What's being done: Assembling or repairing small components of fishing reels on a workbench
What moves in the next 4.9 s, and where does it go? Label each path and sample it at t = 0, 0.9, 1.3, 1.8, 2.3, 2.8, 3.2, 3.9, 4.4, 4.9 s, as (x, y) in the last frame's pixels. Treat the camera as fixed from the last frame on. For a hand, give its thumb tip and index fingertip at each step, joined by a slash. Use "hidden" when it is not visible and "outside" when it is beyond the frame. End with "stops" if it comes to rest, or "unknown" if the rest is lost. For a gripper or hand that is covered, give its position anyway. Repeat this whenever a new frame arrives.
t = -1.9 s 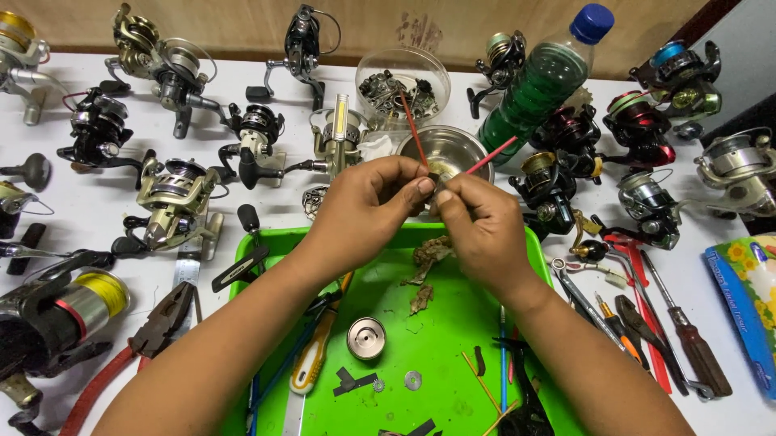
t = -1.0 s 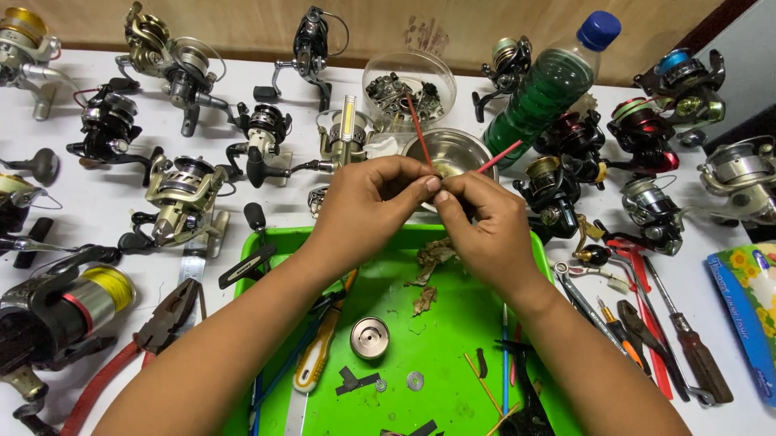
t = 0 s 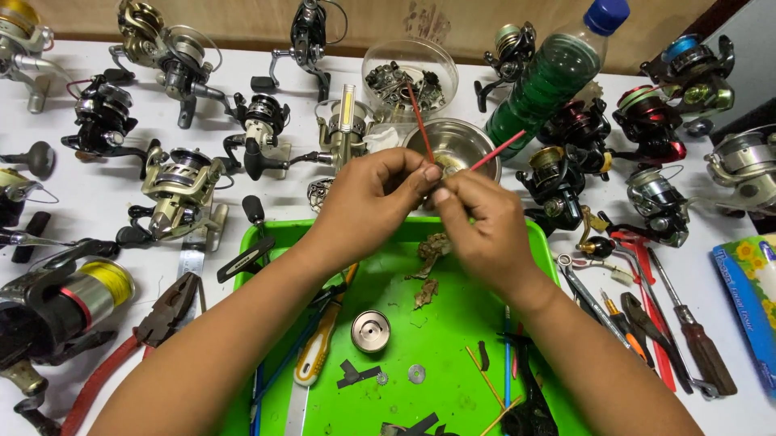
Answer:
left hand: (433, 170)/(439, 181) (433, 173)/(438, 179) (437, 176)/(436, 182) (436, 165)/(433, 180) (431, 180)/(433, 182) (429, 177)/(435, 182) (428, 184)/(435, 177) (427, 185)/(438, 178) (432, 180)/(438, 185) (431, 179)/(440, 180)

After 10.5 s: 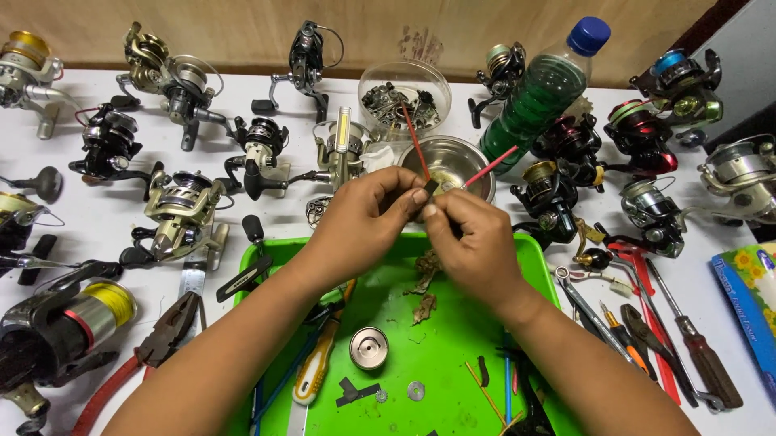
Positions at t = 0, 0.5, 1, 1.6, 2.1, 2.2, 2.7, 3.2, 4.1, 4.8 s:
right hand: (429, 202)/(427, 227) (433, 198)/(431, 226) (433, 201)/(428, 227) (443, 193)/(438, 195) (440, 200)/(437, 202) (438, 200)/(435, 203) (432, 199)/(425, 216) stops

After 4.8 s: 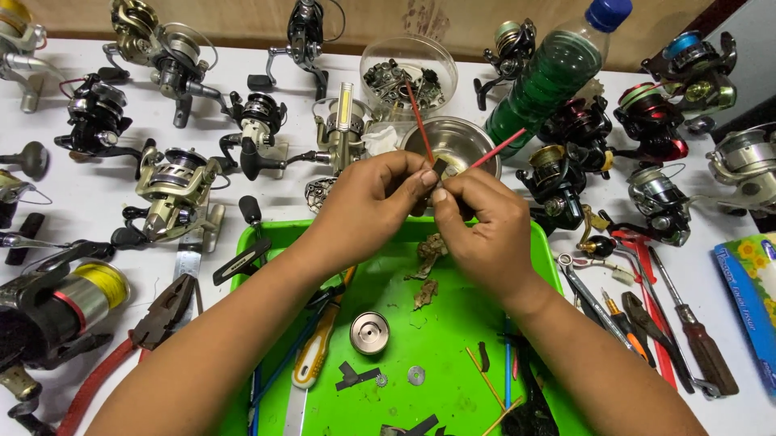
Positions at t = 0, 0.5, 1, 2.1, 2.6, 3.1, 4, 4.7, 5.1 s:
left hand: (427, 177)/(440, 183) (429, 175)/(439, 180) (426, 176)/(437, 179) (426, 172)/(434, 178) (425, 174)/(435, 175) (427, 179)/(437, 174) (423, 173)/(431, 176) (427, 169)/(431, 166) (428, 173)/(435, 174)
right hand: (441, 188)/(433, 202) (443, 186)/(435, 203) (442, 185)/(435, 201) (441, 186)/(431, 204) (447, 181)/(437, 198) (444, 183)/(435, 199) (434, 190)/(432, 202) (460, 170)/(453, 175) (437, 185)/(431, 199)

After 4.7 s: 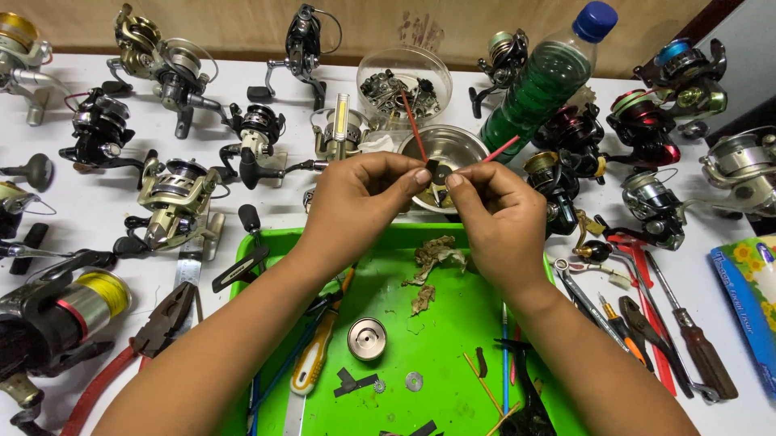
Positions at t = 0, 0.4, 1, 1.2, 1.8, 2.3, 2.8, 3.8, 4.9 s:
left hand: (422, 175)/(427, 172) (423, 179)/(430, 179) (422, 185)/(431, 184) (423, 184)/(434, 183) (423, 180)/(430, 190) (423, 179)/(430, 188) stops
right hand: (456, 175)/(449, 180) (432, 190)/(427, 204) (445, 190)/(440, 210) (445, 191)/(440, 210) (436, 196)/(432, 219) (438, 193)/(432, 214) (437, 192)/(429, 214) (444, 192)/(439, 213) (436, 191)/(431, 209)

